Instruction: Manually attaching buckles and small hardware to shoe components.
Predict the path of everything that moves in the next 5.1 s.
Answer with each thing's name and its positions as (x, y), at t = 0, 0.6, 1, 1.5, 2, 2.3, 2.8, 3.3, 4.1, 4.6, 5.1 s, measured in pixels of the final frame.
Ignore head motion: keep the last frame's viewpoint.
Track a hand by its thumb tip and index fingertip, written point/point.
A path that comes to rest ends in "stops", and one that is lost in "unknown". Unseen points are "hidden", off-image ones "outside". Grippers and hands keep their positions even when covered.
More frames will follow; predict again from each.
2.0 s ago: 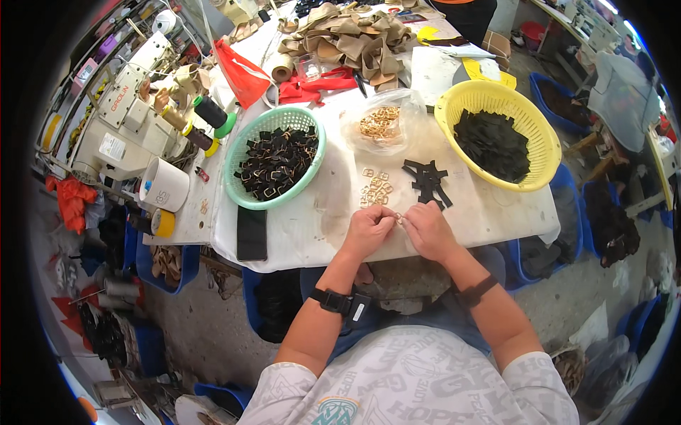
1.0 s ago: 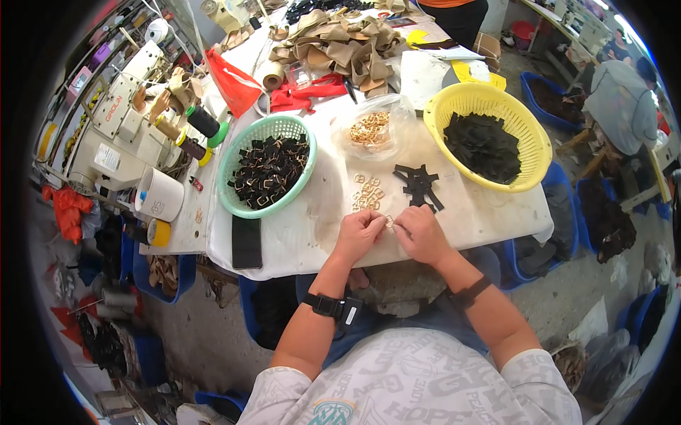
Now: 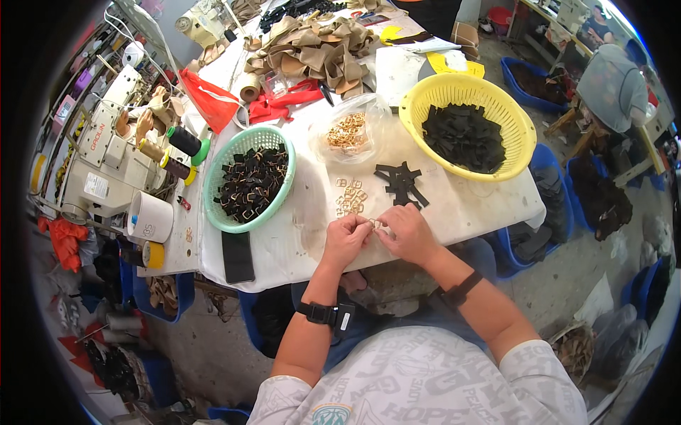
small gold metal buckle: (376, 224) (375, 223) (372, 223) (372, 223) (373, 224) (370, 219) (364, 216) (366, 214) (375, 219) stops
short black strap: hidden hidden hidden hidden (401, 201) (401, 201) (396, 200) (374, 212) (378, 220) (379, 220) (382, 224)
left hand: (370, 223)/(371, 228) (369, 222)/(370, 227) (368, 221)/(369, 226) (368, 221)/(369, 229) (369, 222)/(369, 231) (367, 218)/(371, 221) (361, 215)/(364, 214) (361, 214)/(364, 213) (371, 218)/(372, 217) stops
right hand: (381, 232)/(383, 223) (381, 231)/(383, 224) (380, 230)/(382, 223) (382, 229)/(381, 223) (383, 232)/(381, 229) (405, 213)/(408, 210) (403, 194)/(410, 193) (388, 214)/(386, 209) (389, 224)/(386, 218) (390, 217)/(385, 213) (380, 229)/(377, 217)

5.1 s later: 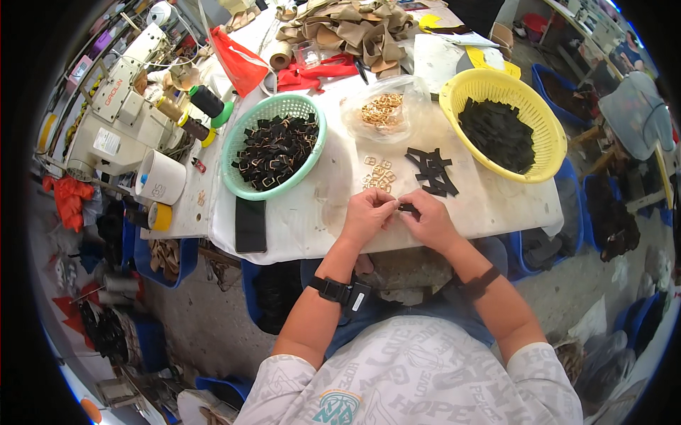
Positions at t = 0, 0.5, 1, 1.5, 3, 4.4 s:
right hand: (404, 214)/(403, 201) (405, 215)/(404, 204) (410, 210)/(406, 198) (409, 207)/(403, 202) (403, 208)/(399, 207) (407, 200)/(404, 204)

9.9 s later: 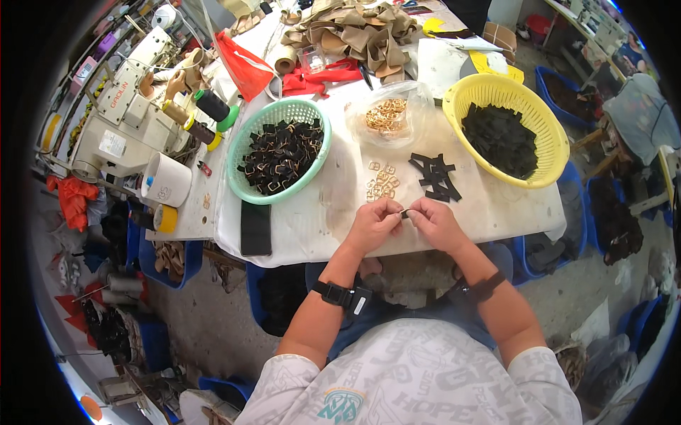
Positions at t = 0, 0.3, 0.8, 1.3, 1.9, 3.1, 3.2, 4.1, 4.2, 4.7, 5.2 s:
left hand: (399, 214)/(401, 215) (397, 213)/(399, 214) (402, 216)/(404, 212) (402, 216)/(403, 219) (405, 215)/(407, 217) (404, 216)/(404, 222) (404, 216)/(404, 222) (411, 221)/(412, 222) (412, 221)/(413, 222) (412, 226)/(409, 229) (411, 220)/(409, 224)
right hand: (411, 214)/(411, 216) (410, 213)/(411, 214) (413, 215)/(413, 217) (410, 213)/(412, 215) (413, 212)/(416, 213) (400, 217)/(413, 214) (400, 217)/(414, 215) (408, 218)/(422, 220) (410, 218)/(423, 221) (412, 219)/(425, 222) (413, 212)/(417, 217)

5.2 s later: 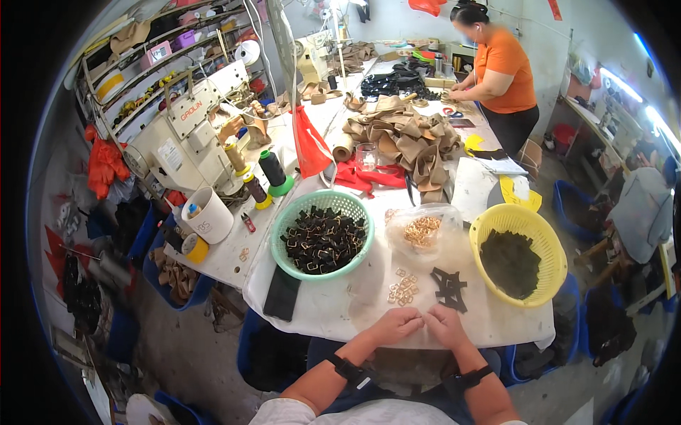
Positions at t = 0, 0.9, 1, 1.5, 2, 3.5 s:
small gold metal buckle: hidden hidden hidden (430, 315) (418, 301) (419, 312)
short black strap: hidden hidden hidden (431, 315) (414, 303) (418, 311)
left hand: (420, 323)/(418, 325) (420, 316)/(418, 323) (421, 316)/(419, 323) (426, 315)/(424, 323) (410, 304)/(412, 313) (414, 308)/(412, 318)
right hand: (424, 316)/(427, 321) (423, 312)/(425, 318) (425, 312)/(426, 318) (435, 302)/(433, 314) (437, 304)/(435, 311) (420, 317)/(424, 308)

